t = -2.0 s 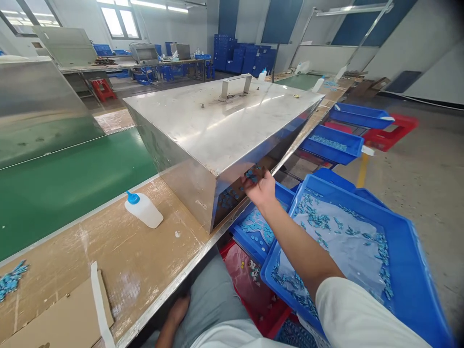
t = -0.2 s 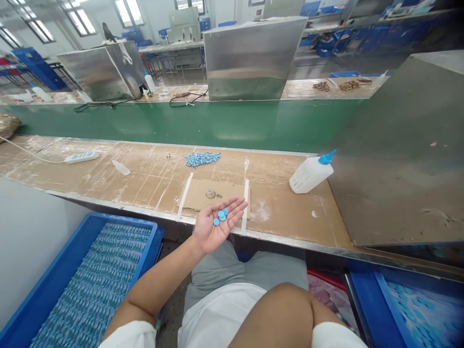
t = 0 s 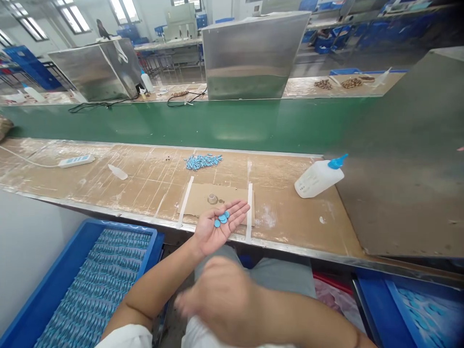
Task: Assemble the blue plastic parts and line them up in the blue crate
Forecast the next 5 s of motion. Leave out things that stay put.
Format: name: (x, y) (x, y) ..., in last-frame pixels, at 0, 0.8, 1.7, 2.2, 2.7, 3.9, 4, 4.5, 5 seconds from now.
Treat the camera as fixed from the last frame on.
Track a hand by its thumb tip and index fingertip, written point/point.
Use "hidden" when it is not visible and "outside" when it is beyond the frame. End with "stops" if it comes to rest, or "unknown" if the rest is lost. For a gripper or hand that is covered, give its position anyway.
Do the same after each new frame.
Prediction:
handful of round blue plastic discs: (222, 218) (218, 198) (202, 175) (186, 168) (184, 171) (192, 198) (194, 198) stops
small elongated blue plastic part: hidden hidden hidden hidden (213, 156) (233, 204) (234, 204) (219, 189) (217, 194)
left hand: (227, 212)/(240, 201) (224, 193)/(229, 183) (200, 174)/(203, 172) (185, 166)/(187, 165) (183, 170)/(183, 167) (192, 198)/(191, 194) (193, 199)/(192, 195) (197, 204)/(195, 198) (198, 204)/(195, 198)
right hand: (206, 274)/(192, 276) (232, 188)/(229, 185) (206, 172)/(210, 177) (214, 157)/(215, 157) (212, 156)/(213, 156) (236, 205)/(235, 205) (236, 205)/(236, 205) (219, 192)/(221, 190) (217, 194)/(217, 197)

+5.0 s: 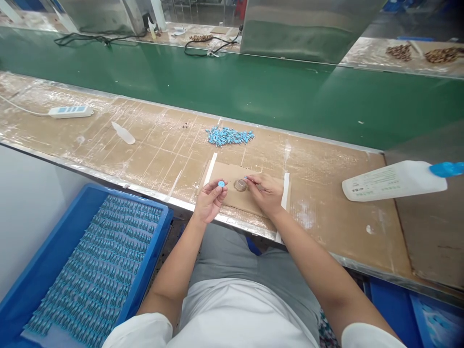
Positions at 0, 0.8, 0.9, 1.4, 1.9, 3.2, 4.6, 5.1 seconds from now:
handful of round blue plastic discs: (221, 184) (225, 185) (230, 188) (239, 203) (241, 202) (250, 206) (269, 213) (270, 236)
small elongated blue plastic part: (245, 179) (257, 177) (260, 185) (252, 201) (252, 202) (261, 207) (283, 210) (282, 227)
left hand: (223, 188)/(219, 180) (225, 187)/(224, 182) (229, 191)/(228, 185) (237, 204)/(239, 196) (239, 204)/(240, 196) (251, 210)/(247, 201) (272, 218)/(263, 206) (276, 244)/(256, 232)
right hand: (247, 179)/(244, 181) (259, 180)/(261, 174) (260, 187)/(265, 181) (253, 207)/(262, 199) (252, 206)/(261, 198) (256, 211)/(264, 208) (276, 213)/(289, 207) (277, 235)/(289, 226)

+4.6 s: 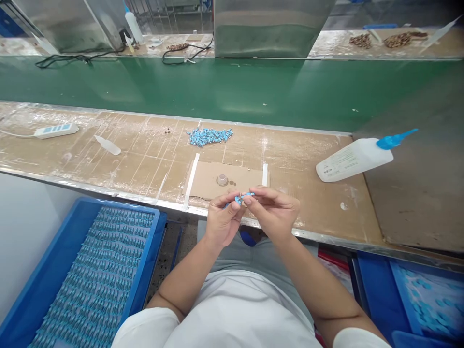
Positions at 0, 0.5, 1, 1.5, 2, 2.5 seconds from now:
handful of round blue plastic discs: (238, 200) (236, 219) (242, 220) (258, 226) (259, 233) (253, 232)
small elongated blue plastic part: (248, 195) (246, 210) (252, 210) (262, 215) (262, 219) (255, 218)
left hand: (239, 204)/(235, 195) (238, 224)/(231, 219) (247, 225)/(238, 217) (259, 237)/(257, 223) (259, 236)/(260, 230) (253, 236)/(250, 229)
right hand: (244, 199)/(251, 192) (241, 217)/(248, 207) (246, 216)/(252, 208) (257, 222)/(260, 212) (257, 229)/(259, 217) (248, 229)/(250, 216)

